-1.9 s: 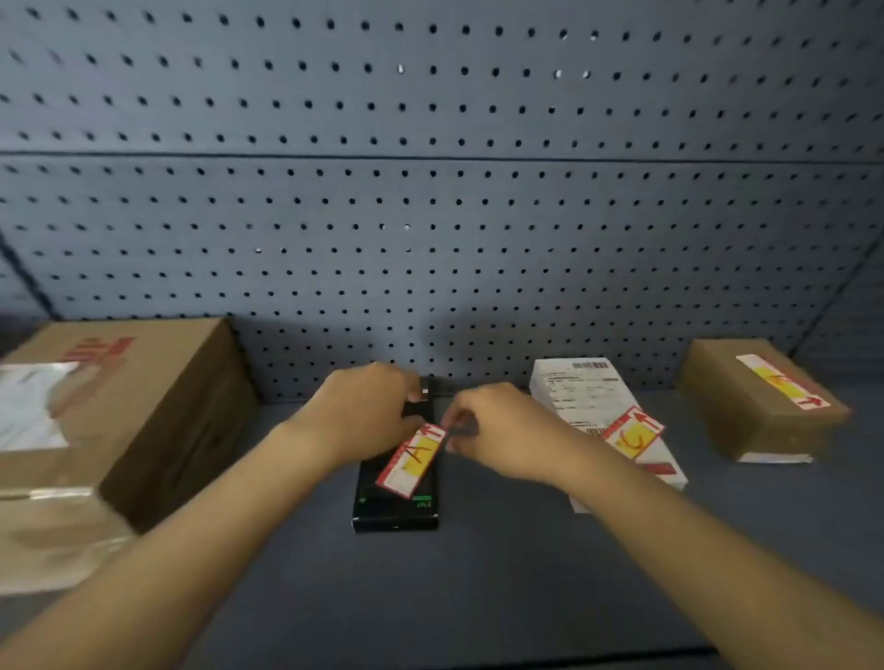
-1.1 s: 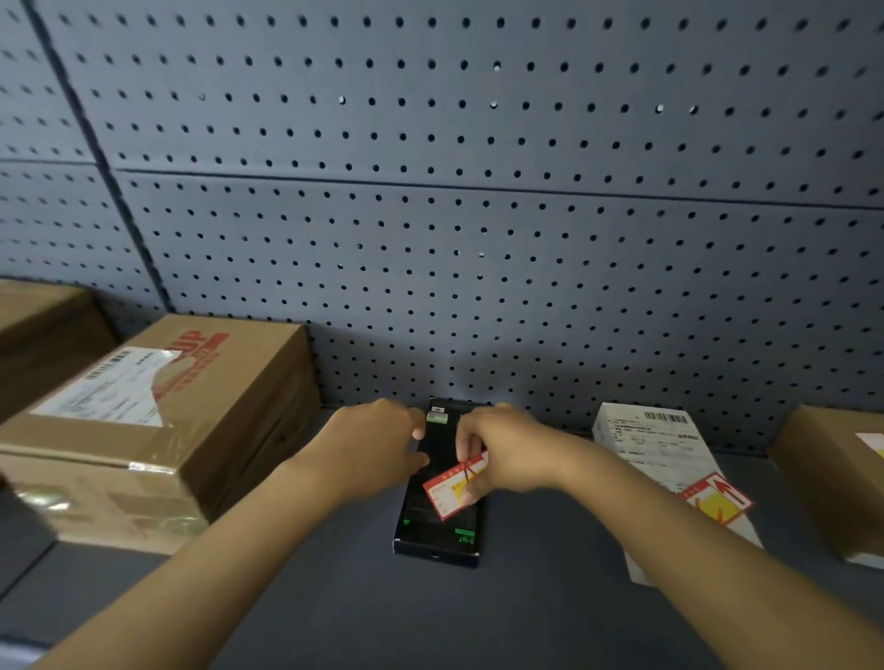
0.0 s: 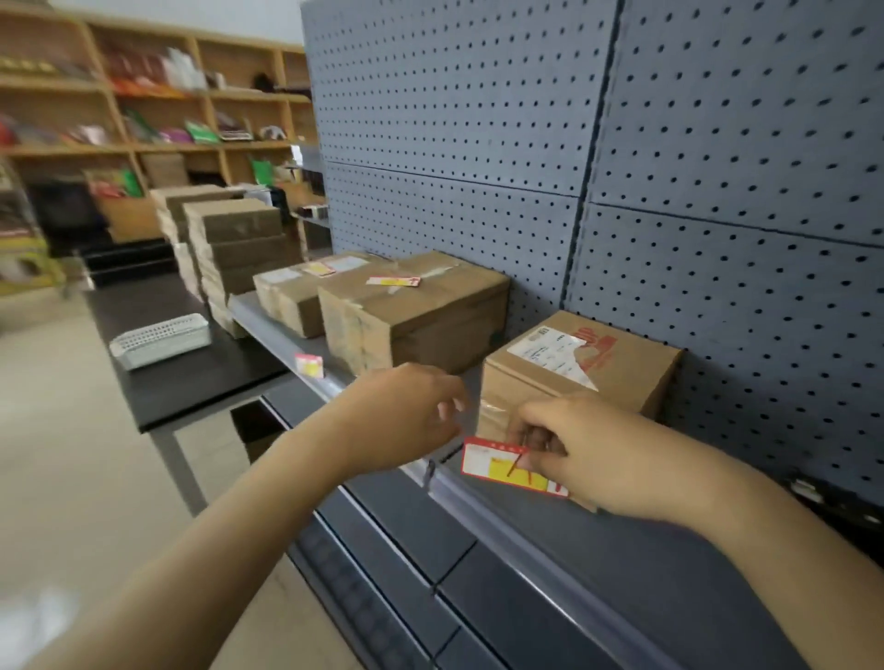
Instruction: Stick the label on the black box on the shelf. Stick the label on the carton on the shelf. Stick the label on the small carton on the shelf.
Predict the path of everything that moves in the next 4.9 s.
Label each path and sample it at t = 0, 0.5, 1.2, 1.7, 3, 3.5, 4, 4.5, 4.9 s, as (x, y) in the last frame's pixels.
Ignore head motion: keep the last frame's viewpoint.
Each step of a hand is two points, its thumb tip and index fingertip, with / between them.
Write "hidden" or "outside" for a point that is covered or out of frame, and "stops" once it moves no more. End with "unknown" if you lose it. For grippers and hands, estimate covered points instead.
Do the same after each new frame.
red and yellow label marked A: (514, 468) (189, 423) (169, 335) (202, 331) (246, 311) (238, 312) (238, 308) hidden hidden
left hand: (465, 419)/(473, 405) (147, 414)/(166, 398) (153, 335)/(168, 327) (213, 330)/(231, 326) (241, 330)/(264, 316) (235, 332)/(241, 327) (248, 353)/(270, 346) (230, 592)/(258, 611) outside
right hand: (513, 453)/(501, 447) (206, 418)/(201, 417) (186, 334)/(184, 336) (222, 335)/(219, 337) (263, 319)/(267, 313) (256, 324)/(267, 311) (242, 373)/(265, 370) (161, 658)/(204, 663) outside

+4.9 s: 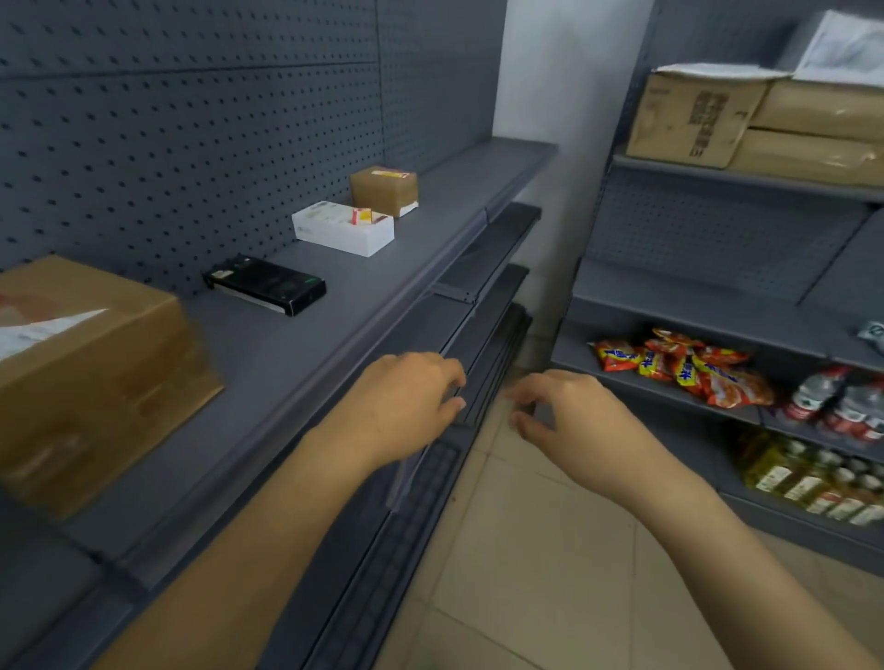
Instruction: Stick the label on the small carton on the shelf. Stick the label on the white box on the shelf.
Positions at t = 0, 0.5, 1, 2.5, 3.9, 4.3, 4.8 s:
red and yellow label marked B: (389, 173) (389, 173) (389, 173) (388, 179) (360, 163) (290, 252) (132, 572)
left hand: (468, 389)/(468, 372) (449, 262)/(447, 255) (441, 197)/(433, 196) (370, 167)/(363, 167) (337, 198)/(332, 211) (293, 280)/(275, 289) (131, 653)/outside
right hand: (510, 412)/(501, 389) (482, 276)/(474, 269) (473, 202)/(465, 201) (386, 175)/(379, 174) (353, 161)/(351, 154) (284, 246)/(290, 240) (112, 564)/(118, 556)

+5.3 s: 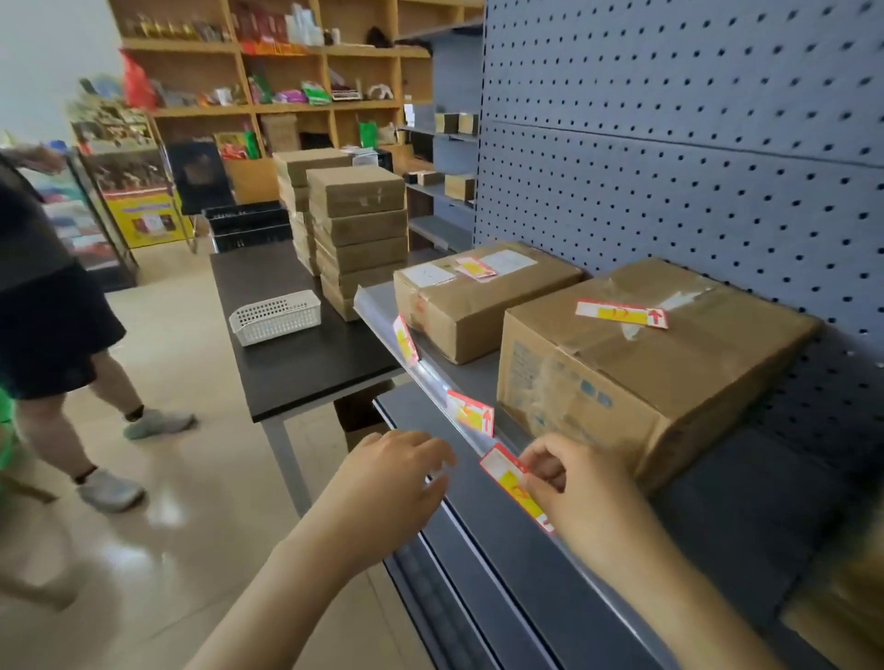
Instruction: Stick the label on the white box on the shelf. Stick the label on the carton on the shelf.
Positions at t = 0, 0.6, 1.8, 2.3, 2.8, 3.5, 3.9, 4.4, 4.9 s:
red and yellow label marked B: (518, 488) (537, 450) (541, 466) (537, 473) (537, 470) (543, 479) stops
left hand: (458, 459)/(470, 444) (470, 480)/(492, 474) (475, 492)/(518, 483) (467, 507)/(511, 497) (462, 522)/(498, 506) outside unknown
right hand: (510, 471)/(519, 475) (544, 452)/(535, 437) (541, 463)/(537, 448) (536, 464)/(535, 460) (545, 472)/(557, 450) outside unknown

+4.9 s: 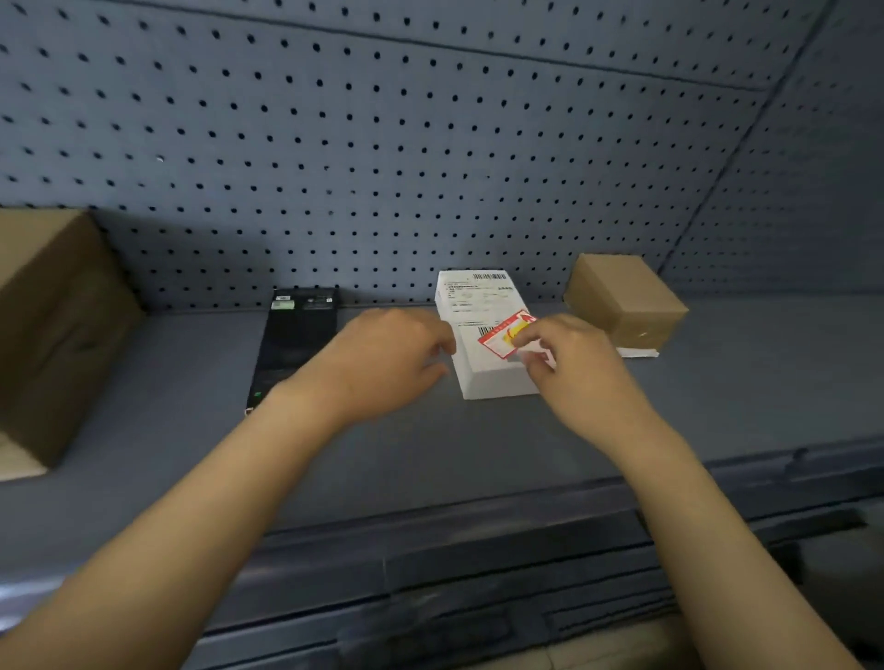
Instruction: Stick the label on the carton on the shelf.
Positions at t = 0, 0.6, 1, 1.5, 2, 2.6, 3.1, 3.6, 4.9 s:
red and yellow label marked C: (510, 334) (505, 333) (511, 331) (379, 365) outside outside outside outside outside
left hand: (441, 357)/(454, 344) (441, 331)/(445, 322) (431, 335)/(434, 326) (327, 377)/(332, 366) outside outside outside outside outside
right hand: (527, 352)/(514, 342) (498, 346)/(484, 324) (483, 340)/(492, 315) (383, 358)/(341, 338) outside outside outside outside outside

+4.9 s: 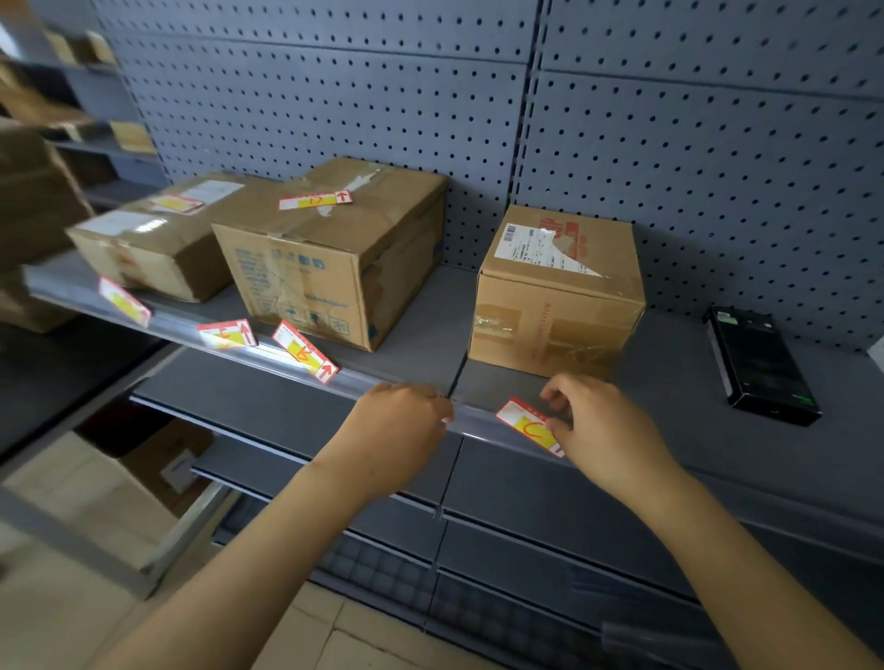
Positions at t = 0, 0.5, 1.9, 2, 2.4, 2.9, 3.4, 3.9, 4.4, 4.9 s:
red and yellow label marked D: (315, 200) (315, 200) (308, 193) (306, 193) (326, 181) (527, 294) (859, 555) outside outside (871, 502)
left hand: (437, 413)/(453, 408) (275, 356)/(292, 343) (253, 149)/(270, 153) (254, 149)/(268, 155) (290, 144)/(309, 142) (476, 239)/(498, 236) (786, 492)/(786, 484) (869, 487)/(850, 480) (857, 522)/(848, 512) (797, 543)/(824, 536)
right hand: (547, 416)/(541, 395) (374, 350)/(370, 336) (301, 188)/(303, 176) (305, 180)/(300, 173) (323, 170)/(317, 168) (528, 287)/(519, 273) outside/(883, 542) outside outside outside

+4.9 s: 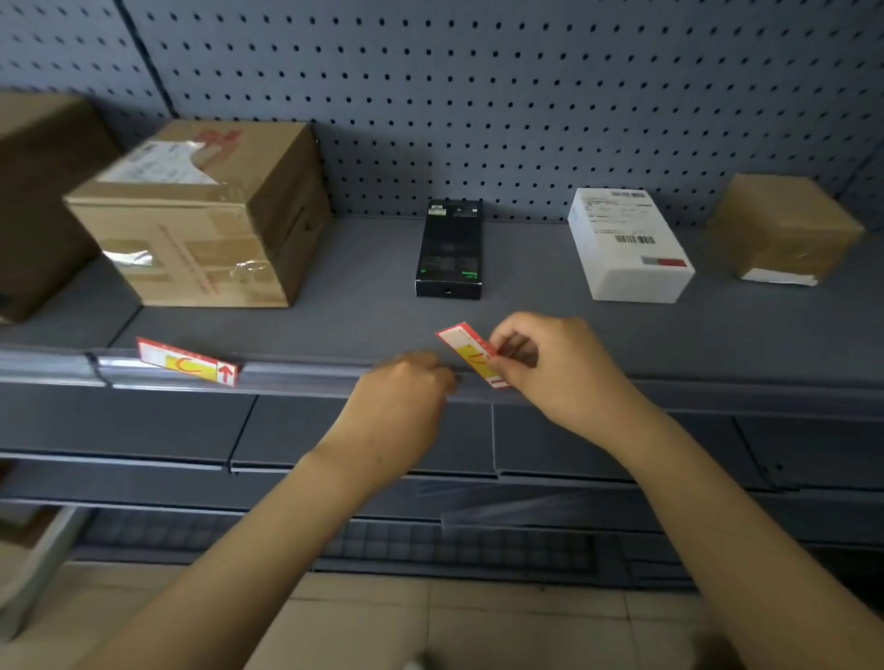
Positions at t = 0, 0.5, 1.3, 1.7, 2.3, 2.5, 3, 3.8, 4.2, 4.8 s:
red and yellow label marked D: (475, 355) (445, 368) stops
red and yellow label marked E: outside outside outside outside outside outside outside (13, 398) (289, 511) (607, 438)
left hand: (423, 409)/(447, 396) (404, 427)/(435, 408) (95, 378)/(110, 348) outside outside outside outside outside (187, 472)/(233, 440) (544, 400)/(562, 384)
right hand: (492, 363)/(488, 355) (451, 361)/(441, 359) (191, 379)/(185, 363) outside outside outside outside outside (259, 547)/(259, 498) (639, 442)/(616, 428)

